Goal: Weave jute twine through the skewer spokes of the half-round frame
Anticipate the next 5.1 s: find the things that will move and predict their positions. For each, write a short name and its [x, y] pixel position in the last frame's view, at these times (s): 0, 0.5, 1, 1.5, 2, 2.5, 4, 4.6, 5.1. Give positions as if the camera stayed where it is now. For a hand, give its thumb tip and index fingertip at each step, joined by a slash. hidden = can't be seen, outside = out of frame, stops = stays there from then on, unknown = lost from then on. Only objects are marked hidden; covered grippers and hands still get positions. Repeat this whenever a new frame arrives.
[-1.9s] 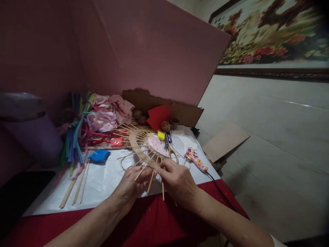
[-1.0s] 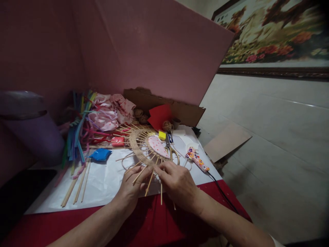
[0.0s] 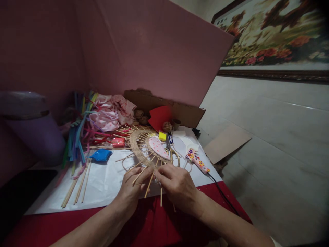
left hand: [154, 169]/[154, 174] [155, 168]/[154, 176] [153, 169]/[155, 173] [153, 172]/[154, 174] [154, 173]/[154, 177] [152, 171]/[155, 173] [160, 188]/[160, 172] [160, 179]/[160, 176] [160, 182]/[160, 175]
right hand: [159, 178]/[154, 174] [159, 178]/[154, 174] [161, 178]/[156, 174] [160, 178]/[153, 169] [158, 178]/[153, 174] [170, 174]/[163, 160] [170, 180]/[162, 174] [167, 184]/[159, 179] [162, 179]/[156, 174]

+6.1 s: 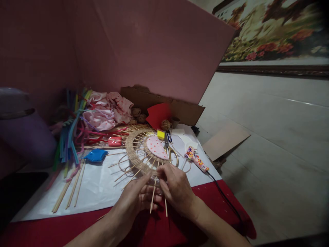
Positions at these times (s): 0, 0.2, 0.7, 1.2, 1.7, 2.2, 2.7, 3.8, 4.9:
floral hot glue gun: [194, 157] [194, 157] [194, 157] [194, 157] [194, 157] [194, 156] [195, 156] [205, 167] [176, 179]
left hand: [152, 172]/[158, 182] [152, 180]/[154, 191] [153, 172]/[150, 179] [159, 174]/[157, 177] [156, 171]/[154, 177] [155, 171]/[154, 179] [155, 172]/[153, 179] [156, 173]/[154, 179] [158, 174]/[155, 178]
right hand: [162, 179]/[158, 176] [163, 177]/[159, 173] [165, 178]/[161, 173] [165, 177]/[161, 172] [189, 159]/[187, 159] [195, 164]/[196, 156] [196, 160]/[196, 157] [204, 173]/[194, 174] [172, 185]/[172, 197]

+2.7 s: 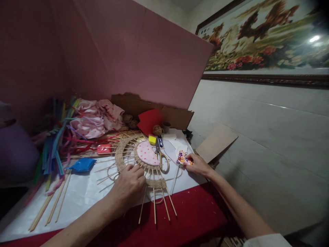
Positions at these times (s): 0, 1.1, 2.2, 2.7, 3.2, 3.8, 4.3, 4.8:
floral hot glue gun: [185, 160] [190, 170] [163, 184] [162, 184] [162, 184] [164, 185] [178, 175] [184, 168]
right hand: [186, 164]/[186, 161] [189, 176]/[181, 178] [159, 190]/[160, 203] [158, 190]/[165, 205] [157, 190]/[166, 208] [160, 191]/[164, 206] [172, 179]/[168, 189] unknown

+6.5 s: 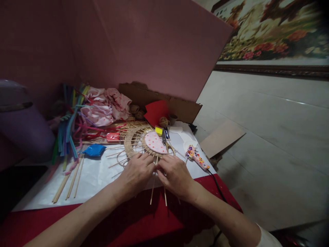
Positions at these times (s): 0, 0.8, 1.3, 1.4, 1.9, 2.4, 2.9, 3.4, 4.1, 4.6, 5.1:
right hand: [158, 169]/[158, 171] [160, 166]/[158, 168] [161, 166]/[159, 168] [161, 166]/[160, 169] [161, 172]/[161, 175] [160, 173]/[160, 177] [161, 179]/[155, 179] [161, 182]/[154, 180] stops

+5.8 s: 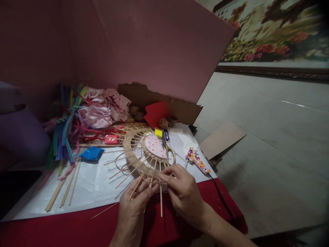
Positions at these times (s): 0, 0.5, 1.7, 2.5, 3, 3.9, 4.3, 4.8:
right hand: [166, 183]/[155, 177] [160, 183]/[154, 175] [171, 178]/[158, 175] [164, 181]/[154, 181] [174, 181]/[161, 180] [173, 182]/[160, 181] [174, 185]/[159, 184] [175, 181]/[162, 179]

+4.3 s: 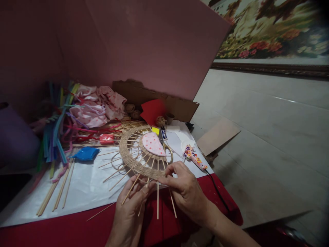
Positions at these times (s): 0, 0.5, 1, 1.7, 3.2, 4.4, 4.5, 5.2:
right hand: [171, 182]/[156, 183] [173, 178]/[159, 177] [177, 177]/[164, 176] [169, 181]/[157, 181] [155, 180]/[145, 181] [144, 183]/[140, 181] [148, 181]/[141, 180] [162, 175]/[150, 170]

